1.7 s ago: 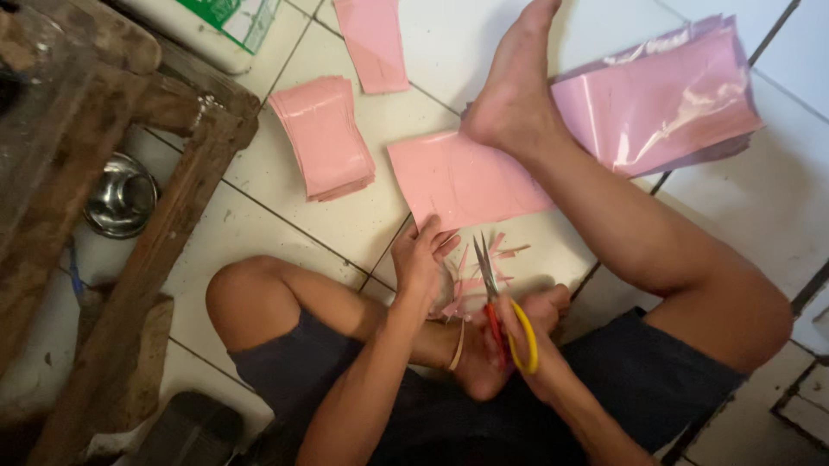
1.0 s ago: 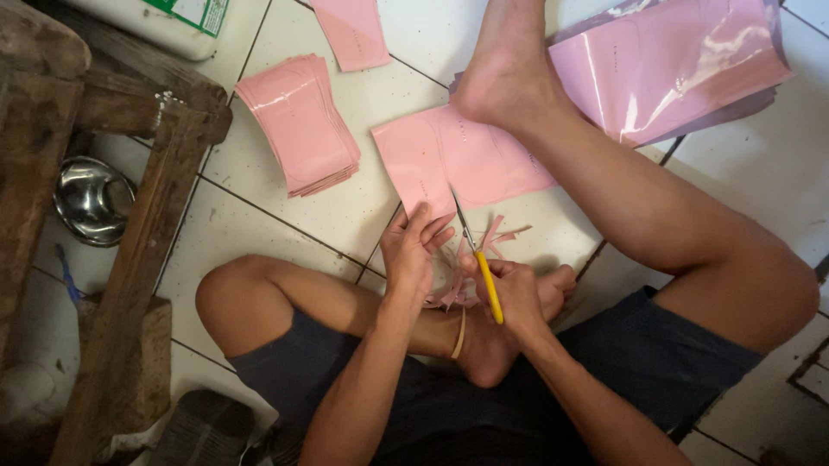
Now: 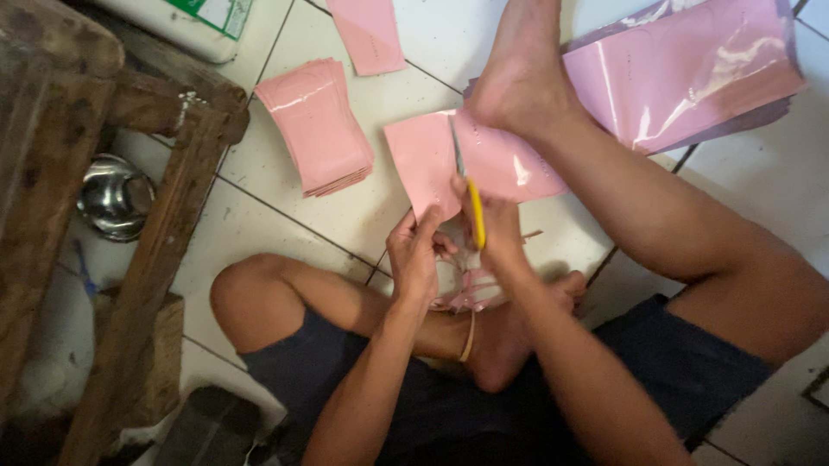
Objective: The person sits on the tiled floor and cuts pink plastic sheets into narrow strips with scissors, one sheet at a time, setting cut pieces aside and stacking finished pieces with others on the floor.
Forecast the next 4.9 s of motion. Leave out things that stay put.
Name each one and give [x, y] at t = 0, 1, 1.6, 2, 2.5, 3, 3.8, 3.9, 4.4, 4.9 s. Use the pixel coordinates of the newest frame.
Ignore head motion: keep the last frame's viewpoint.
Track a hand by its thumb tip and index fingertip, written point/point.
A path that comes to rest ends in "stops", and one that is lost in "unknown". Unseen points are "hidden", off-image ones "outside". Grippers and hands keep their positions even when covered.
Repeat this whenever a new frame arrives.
yellow and red scissors: [469, 188] [531, 265] [514, 293] [497, 272] [497, 264] [496, 264] [485, 225] [484, 225] [485, 177] [505, 243]
short pink plastic sheet: [473, 162] [504, 155] [461, 161] [453, 163] [457, 166] [464, 167] [465, 167] [466, 167] [494, 170] [494, 170]
small pink plastic piece: hidden hidden hidden hidden hidden hidden hidden hidden [436, 167] [320, 122]
left hand: [434, 208]/[441, 208] [442, 187]/[453, 191] [447, 197]/[448, 195] [444, 204]/[449, 199] [449, 209]/[449, 204] [447, 211]/[447, 208] [446, 212]/[446, 206] [447, 213]/[446, 207] [439, 217]/[442, 214] [328, 166]/[342, 161]
right hand: [458, 180]/[462, 220] [521, 272]/[512, 284] [520, 292]/[489, 311] [493, 269]/[482, 293] [487, 263]/[484, 290] [483, 267]/[482, 287] [476, 230]/[472, 249] [476, 229]/[474, 250] [469, 176]/[467, 208] [495, 245]/[484, 262]

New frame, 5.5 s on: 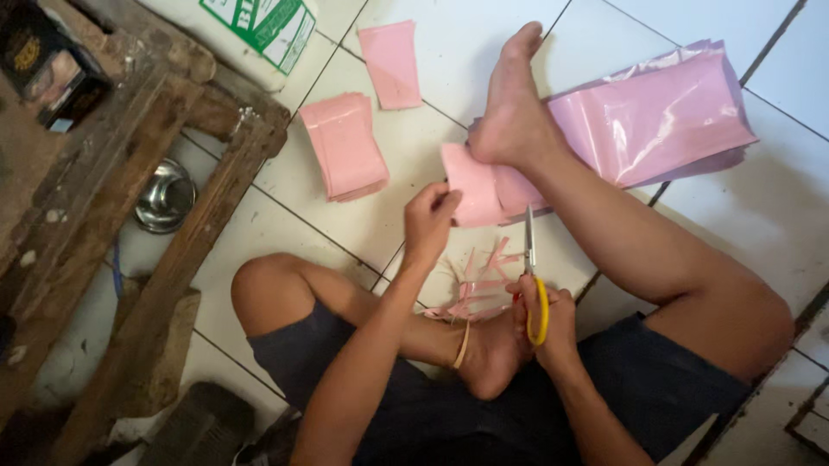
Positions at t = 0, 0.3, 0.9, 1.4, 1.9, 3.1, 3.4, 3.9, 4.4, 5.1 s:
yellow and red scissors: [534, 280] [525, 271] [523, 268] [521, 272] [537, 274] [604, 375] [607, 341] [596, 336] [769, 154] [760, 94]
short pink plastic sheet: [474, 186] [356, 166] [343, 141] stops
long pink plastic sheet: [645, 122] [645, 122] [645, 122] [645, 122] [639, 123] [611, 129] [680, 62] [621, 118] [567, 167] [567, 160]
long pink plastic sheet: hidden hidden hidden hidden hidden hidden [550, 146] [550, 146] [550, 146] [694, 71]
left hand: [460, 193]/[459, 193] [341, 177]/[343, 171] [332, 154]/[332, 150] [456, 220]/[452, 196] [508, 184]/[499, 173] [518, 156]/[517, 153] [703, 54]/[701, 62] [524, 146]/[524, 137] [455, 200]/[457, 194] [454, 203]/[458, 197]
right hand: [525, 278]/[509, 294] [517, 269]/[504, 286] [517, 266]/[504, 284] [516, 274]/[502, 289] [526, 275]/[510, 287] [593, 378]/[569, 362] [603, 343]/[574, 335] [587, 338]/[565, 333] [746, 175]/[743, 176] [756, 105]/[775, 100]

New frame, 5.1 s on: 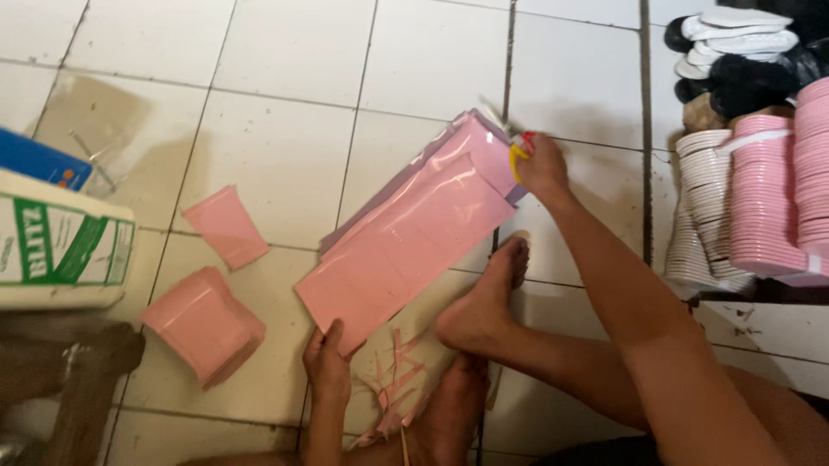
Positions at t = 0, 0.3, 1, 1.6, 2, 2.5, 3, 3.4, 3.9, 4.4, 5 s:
yellow and red scissors: [514, 140] [566, 105] [501, 423] [454, 405] [414, 382] [407, 372] [388, 358] [362, 337] [386, 321] [449, 429] [434, 442]
long pink plastic sheet: [404, 249] [410, 245] [392, 247] [381, 270] [378, 281] [377, 285] [377, 284] [378, 286] [384, 270] stops
long pink plastic sheet: [460, 145] [492, 137] [468, 181] stops
small pink plastic piece: hidden hidden hidden hidden hidden hidden hidden hidden [332, 375] [246, 390] [276, 414]
left hand: [337, 322]/[341, 312] [335, 320]/[339, 313] [339, 323]/[341, 318] [335, 340]/[341, 333] [343, 351]/[350, 346] [341, 355]/[348, 351] [341, 355]/[353, 359] [339, 357]/[351, 360] [307, 429]/[313, 411] [271, 417]/[268, 401] [295, 443]/[286, 416]
right hand: [517, 148]/[526, 140] [564, 121]/[573, 118] [498, 441]/outside [452, 409]/[457, 446] [412, 380]/[407, 406] [397, 380]/[413, 398] [379, 365]/[395, 382] [352, 341]/[366, 362] [358, 351]/[363, 356] [447, 450]/[437, 443] outside/[417, 445]

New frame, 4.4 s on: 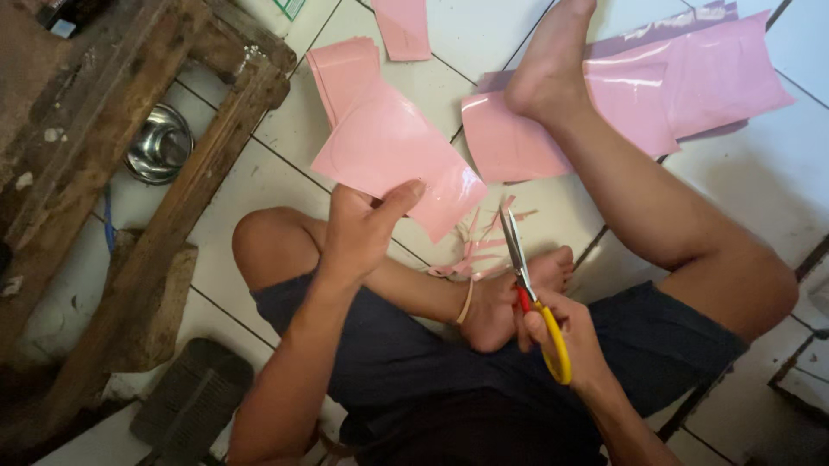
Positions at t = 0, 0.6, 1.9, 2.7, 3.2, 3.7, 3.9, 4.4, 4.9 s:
yellow and red scissors: [532, 300] [515, 302] [541, 310] [517, 261] [520, 246] [516, 248] [519, 254] [513, 276] [487, 242]
long pink plastic sheet: [538, 140] [538, 140] [538, 140] [538, 140] [538, 140] [538, 140] [540, 122] [498, 129] [496, 130]
small pink plastic piece: [399, 158] [423, 190] [475, 296] [381, 155] [354, 91] stops
left hand: [416, 188]/[415, 176] [434, 218]/[437, 192] [475, 314]/[483, 283] [360, 158]/[359, 149] [340, 92]/[336, 82] [465, 168]/[461, 156] [485, 172]/[492, 179] [453, 189]/[458, 189] [449, 195]/[455, 193]
right hand: [526, 313]/[510, 307] [499, 313]/[495, 297] [528, 314]/[516, 319] [495, 262]/[493, 264] [495, 248]/[489, 265] [497, 248]/[489, 267] [500, 258]/[492, 269] [519, 269]/[489, 296] [477, 240]/[478, 267]

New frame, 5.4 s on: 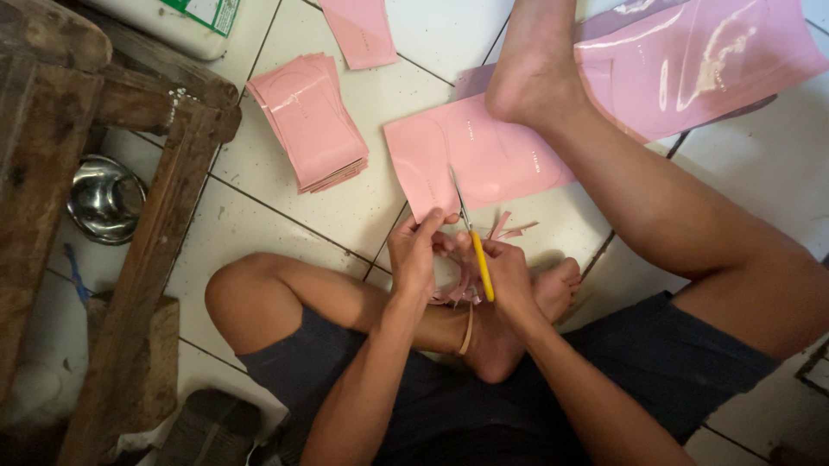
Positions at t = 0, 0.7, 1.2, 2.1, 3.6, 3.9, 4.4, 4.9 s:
yellow and red scissors: [474, 238] [461, 174] [506, 219] [519, 275] [487, 232] [485, 228] [484, 157] [509, 218]
long pink plastic sheet: [479, 151] [486, 150] [506, 150] [514, 139] [481, 159] [479, 156] [506, 154] [506, 154]
small pink plastic piece: hidden hidden hidden hidden hidden hidden [407, 162] [311, 120]
left hand: [437, 211]/[446, 215] [435, 209]/[443, 209] [328, 182]/[334, 170] [469, 180]/[475, 179] [444, 210]/[451, 211] [446, 211]/[453, 216] [418, 208]/[424, 206] [329, 160]/[340, 157]
right hand: [464, 239]/[464, 265] [451, 168]/[454, 206] [496, 215]/[481, 235] [512, 280]/[505, 302] [480, 238]/[484, 262] [477, 232]/[483, 257] [472, 161]/[465, 193] [503, 219]/[490, 240]

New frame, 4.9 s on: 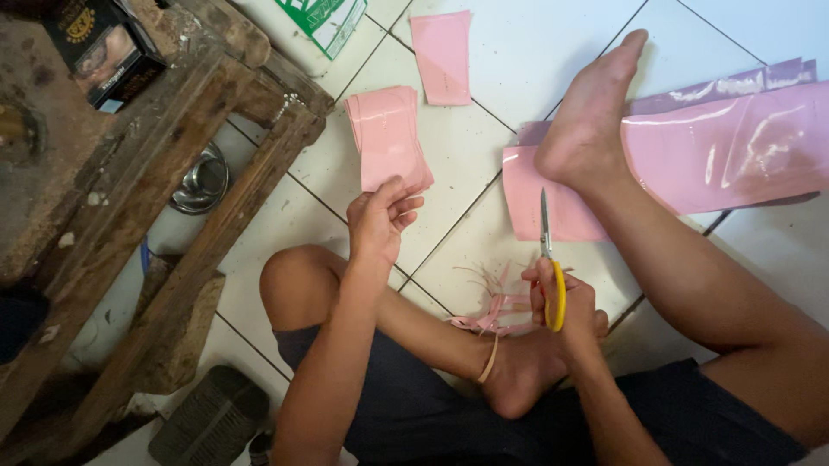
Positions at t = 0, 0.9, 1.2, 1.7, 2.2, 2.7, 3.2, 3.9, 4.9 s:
yellow and red scissors: [549, 263] [554, 344] [532, 311] [534, 320] [530, 316] [527, 308] [522, 299] [511, 271] [525, 221]
long pink plastic sheet: [554, 202] [526, 196] [525, 194] [521, 201] [514, 204] [511, 203] [509, 204] [510, 203] [541, 208]
left hand: [395, 179]/[403, 179] [493, 230]/[498, 231] [496, 238]/[501, 238] [494, 244]/[495, 237] [490, 251]/[494, 246] [487, 252]/[491, 247] [486, 252]/[489, 249] [490, 249]/[496, 254] [493, 253]/[496, 253]
right hand: [543, 262]/[527, 281] [558, 345]/[529, 365] [532, 310]/[511, 331] [536, 318]/[510, 337] [527, 313]/[507, 341] [514, 309]/[513, 332] [511, 302]/[511, 324] [504, 270]/[494, 293] [520, 216]/[512, 250]

